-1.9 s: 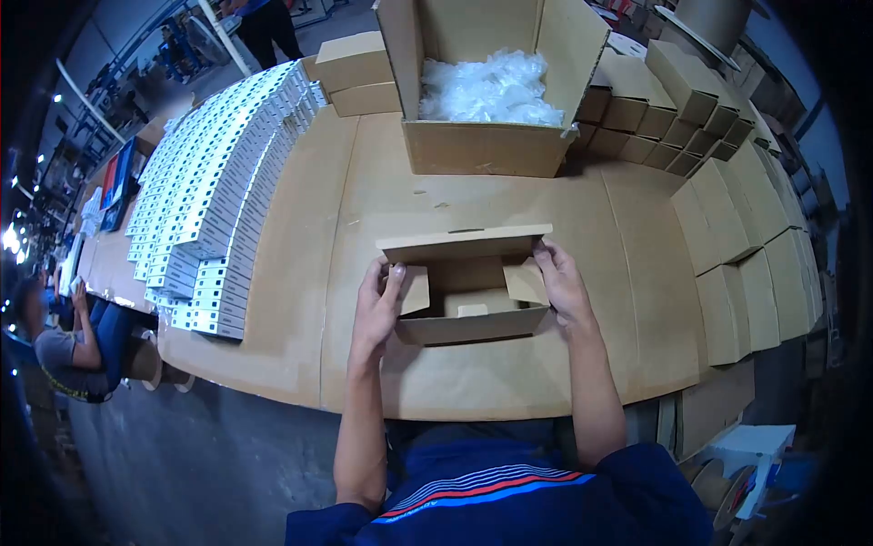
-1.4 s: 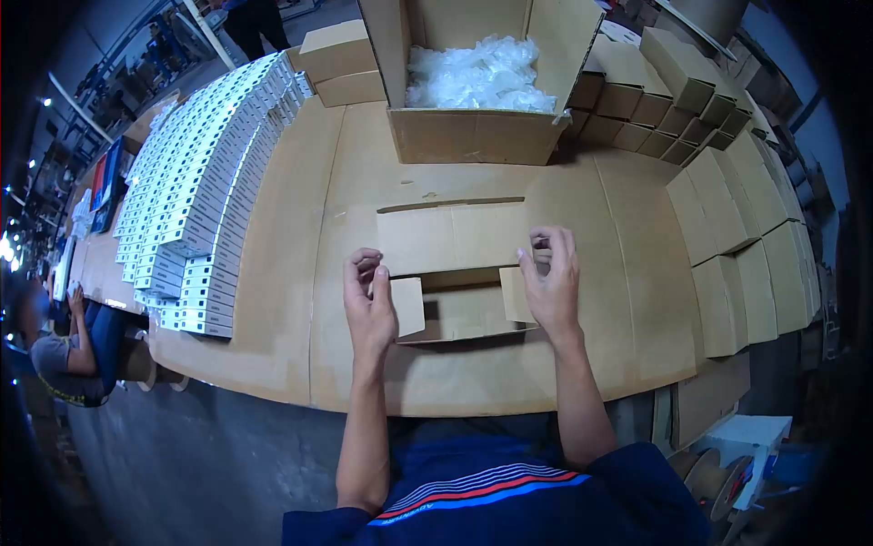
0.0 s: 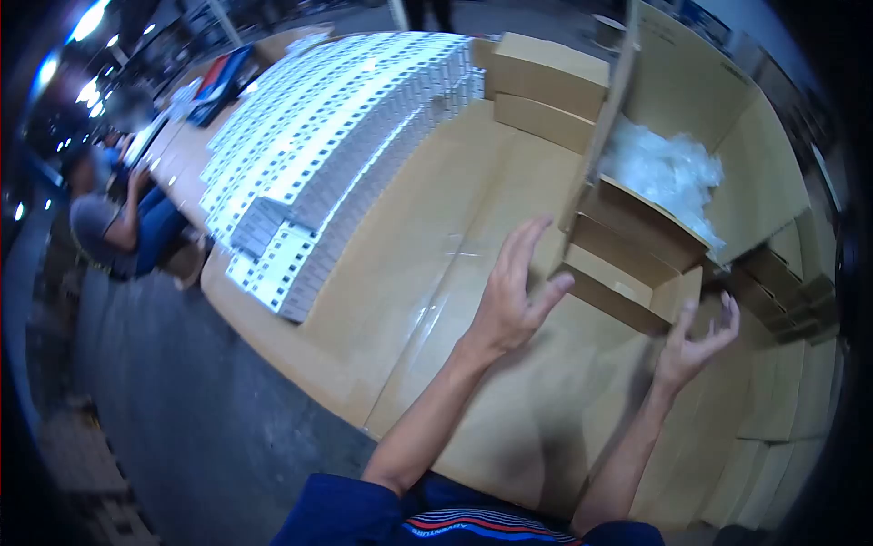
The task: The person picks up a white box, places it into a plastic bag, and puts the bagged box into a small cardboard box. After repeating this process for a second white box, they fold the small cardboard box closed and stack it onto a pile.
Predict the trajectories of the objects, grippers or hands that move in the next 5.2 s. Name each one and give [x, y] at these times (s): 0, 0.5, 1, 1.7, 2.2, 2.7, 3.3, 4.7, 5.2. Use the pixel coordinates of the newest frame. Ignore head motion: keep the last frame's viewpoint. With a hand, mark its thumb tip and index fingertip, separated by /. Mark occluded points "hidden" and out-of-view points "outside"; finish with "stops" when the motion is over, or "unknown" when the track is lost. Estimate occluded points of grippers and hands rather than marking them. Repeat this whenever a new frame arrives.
white box with logo: hidden [272, 224] [278, 215] [627, 256] [748, 175] [735, 157] [627, 374] [578, 422] [601, 421]
clear plastic bag: hidden hidden hidden hidden hidden [711, 165] [585, 367] [523, 423] [523, 430]
left hand: [562, 273]/[539, 217] [274, 239]/[259, 205] [277, 230]/[278, 206] [580, 285]/[591, 261] [673, 200]/[672, 188] [708, 142]/[714, 136] [570, 360]/[570, 354] [481, 373]/[476, 349] [522, 454]/[518, 416]
right hand: [694, 302]/[726, 297] [323, 229]/[297, 195] [326, 213]/[297, 180] [629, 286]/[616, 276] [731, 189]/[730, 168] [722, 173]/[724, 166] [587, 402]/[590, 385] [553, 443]/[556, 439] [591, 448]/[590, 425]

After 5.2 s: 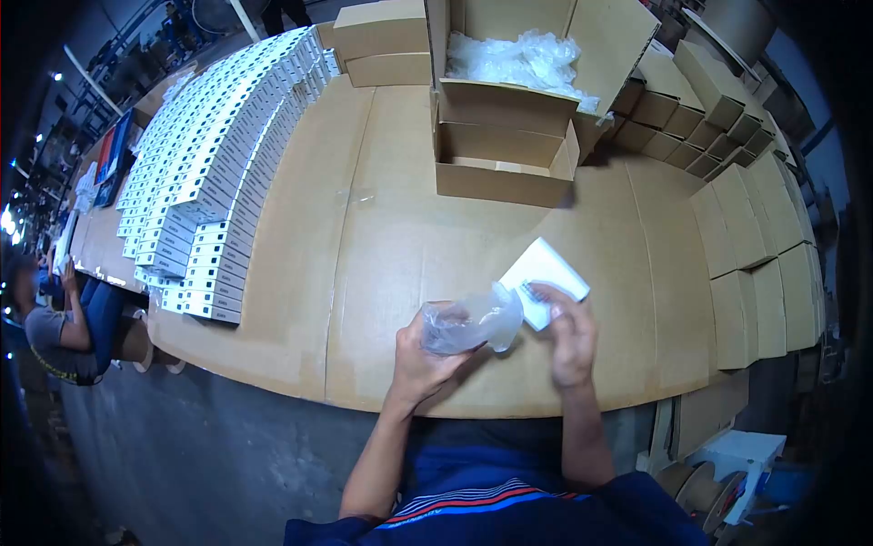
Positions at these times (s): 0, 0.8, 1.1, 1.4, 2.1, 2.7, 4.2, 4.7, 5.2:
white box with logo: [543, 281] [498, 280] [519, 262] [512, 269] [458, 278] [463, 270] [478, 301] [469, 296] [470, 308]
clear plastic bag: [471, 322] [470, 336] [468, 338] [464, 335] [467, 320] [460, 315] [478, 302] [470, 291] [470, 308]
left hand: [482, 348]/[459, 311] [466, 355]/[457, 323] [465, 353]/[456, 329] [462, 348]/[453, 324] [471, 341]/[458, 310] [467, 333]/[452, 295] [458, 296]/[462, 277] [434, 281]/[455, 283] [460, 311]/[458, 293]
right hand: [547, 311]/[534, 289] [524, 273]/[542, 241] [540, 260]/[557, 235] [533, 273]/[546, 250] [478, 263]/[464, 257] [486, 246]/[475, 238] [490, 307]/[487, 287] [486, 321]/[481, 302] [493, 317]/[488, 292]

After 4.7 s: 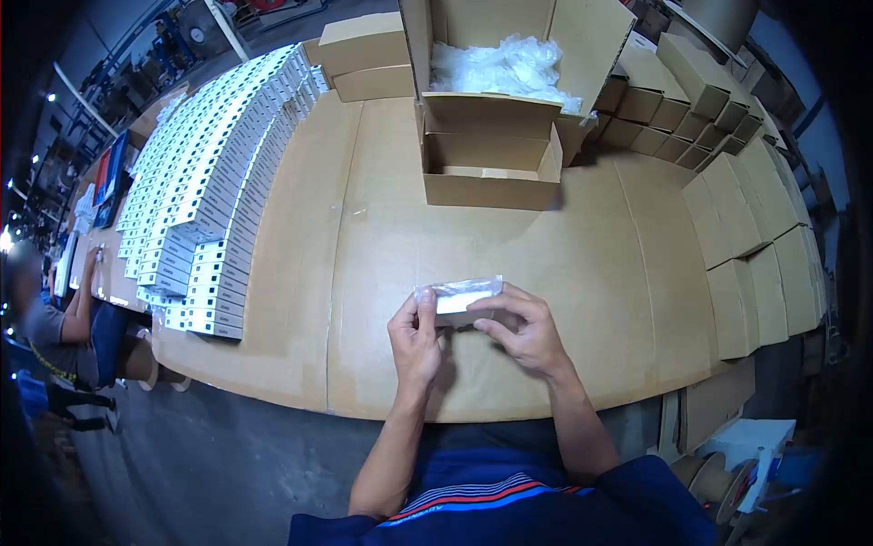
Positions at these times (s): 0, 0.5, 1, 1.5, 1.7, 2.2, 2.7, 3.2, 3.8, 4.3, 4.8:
white box with logo: [461, 302] [462, 314] [512, 152] [544, 148] [547, 153] stops
clear plastic bag: [461, 298] [462, 314] [512, 152] [544, 148] [547, 153] stops
white box with logo: hidden hidden hidden hidden hidden hidden hidden [182, 225] [208, 235] [544, 67] [528, 41]
left hand: [425, 290]/[447, 290] [452, 317]/[450, 300] [457, 212]/[439, 165] [467, 206]/[446, 162] [464, 209]/[443, 166] [462, 205]/[448, 162] [381, 242]/[346, 193] [191, 241]/[175, 212] [212, 271]/[206, 251] [486, 71]/[481, 64] [498, 63]/[495, 59]
right hand: [478, 326]/[471, 307] [485, 321]/[478, 298] [528, 177]/[539, 170] [553, 160]/[560, 150] [553, 159]/[560, 154] [553, 165]/[557, 163] [445, 183]/[453, 137] [228, 215]/[197, 196] [242, 236]/[232, 212] [547, 90]/[530, 84] [518, 72]/[521, 57]

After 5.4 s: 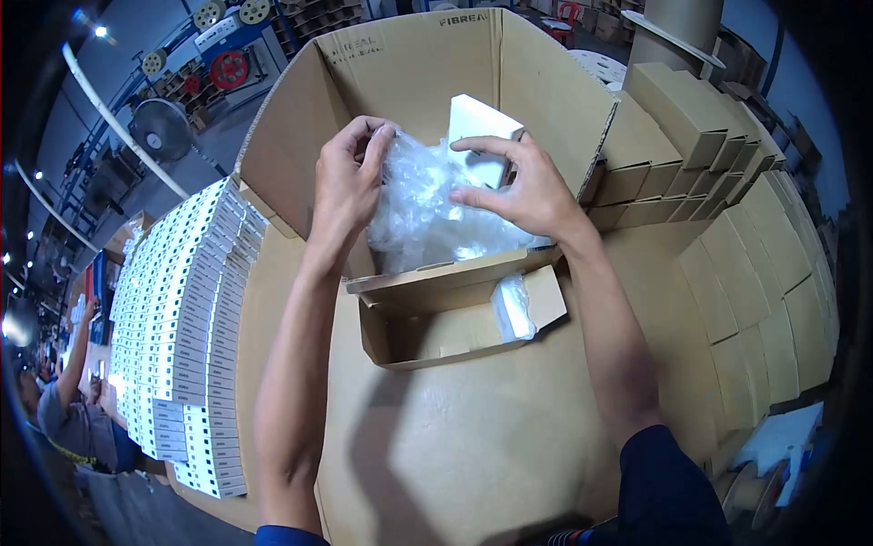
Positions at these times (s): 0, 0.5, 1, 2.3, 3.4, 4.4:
white box with logo: [483, 138] [479, 328] [482, 465] [517, 462] [450, 494] [440, 454]
clear plastic bag: [420, 180] [434, 378] [436, 488] [453, 483] [445, 494] [440, 481]
left hand: [389, 130]/[394, 137] [407, 363]/[420, 366] [375, 475]/[400, 478] [456, 502]/[426, 460] [454, 501]/[424, 470] [397, 471]/[417, 449]
right hand: [456, 198]/[461, 157] [432, 387]/[459, 353] [469, 494]/[472, 489] [494, 490]/[502, 483] [471, 495]/[493, 476] [483, 460]/[474, 453]

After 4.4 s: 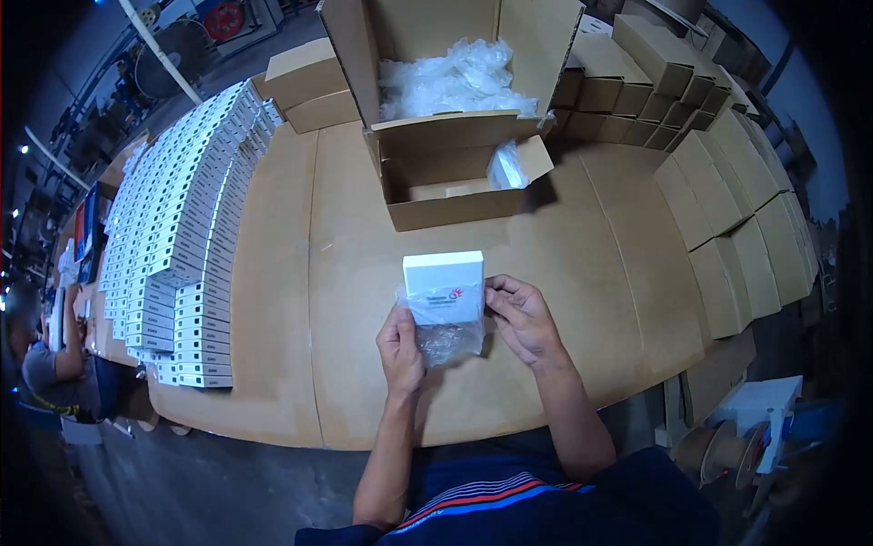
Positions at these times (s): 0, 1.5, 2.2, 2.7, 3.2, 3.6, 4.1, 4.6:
white box with logo: [445, 288] [453, 308] [456, 319] [474, 216] [498, 157] [497, 168] stops
clear plastic bag: [445, 322] [452, 303] [453, 319] [474, 216] [498, 157] [497, 168] stops
left hand: [402, 307]/[420, 292] [413, 296]/[433, 289] [445, 333]/[444, 310] [429, 262]/[398, 212] [412, 244]/[392, 195] [411, 245]/[389, 198] [382, 286]/[342, 234] [176, 296]/[147, 272]
right hand: [488, 294]/[478, 287] [464, 334]/[455, 310] [472, 325]/[462, 296] [510, 234]/[510, 216] [504, 176]/[509, 165] [495, 179]/[501, 178] [480, 205]/[502, 161] [215, 278]/[178, 252]

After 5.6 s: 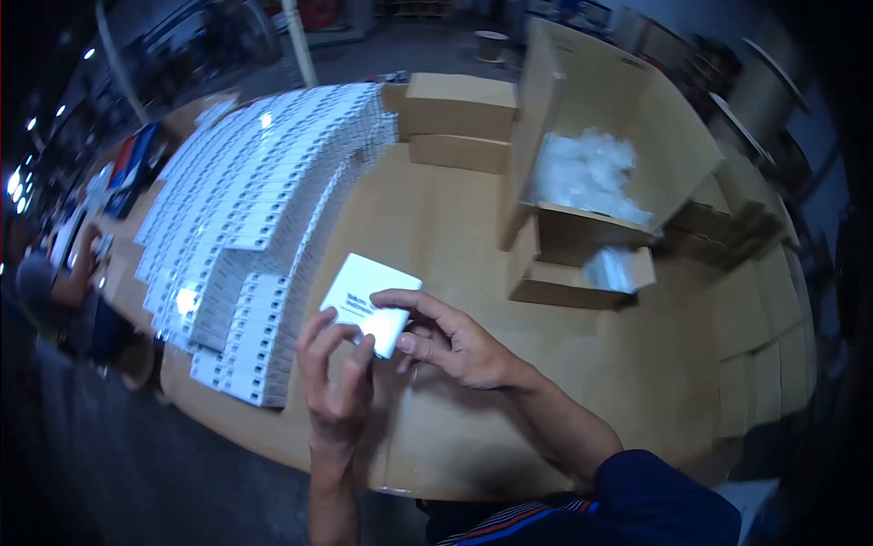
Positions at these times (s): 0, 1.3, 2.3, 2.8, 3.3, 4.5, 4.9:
white box with logo: [370, 303] [630, 154] [647, 145] [668, 138] [640, 122] [684, 158] [658, 296]
clear plastic bag: hidden [605, 162] [599, 152] [632, 162] [613, 165] [640, 193] [623, 308]
left hand: [363, 347]/[369, 340] [602, 160]/[591, 151] [597, 105]/[578, 113] [633, 138]/[627, 162] [621, 154]/[610, 148] [644, 174]/[630, 173] [610, 298]/[601, 305]
right hand: [400, 342]/[376, 304] [615, 175]/[616, 173] [630, 160]/[632, 160] [645, 160]/[649, 155] [623, 145]/[627, 136] [663, 181]/[662, 174] [627, 323]/[623, 318]

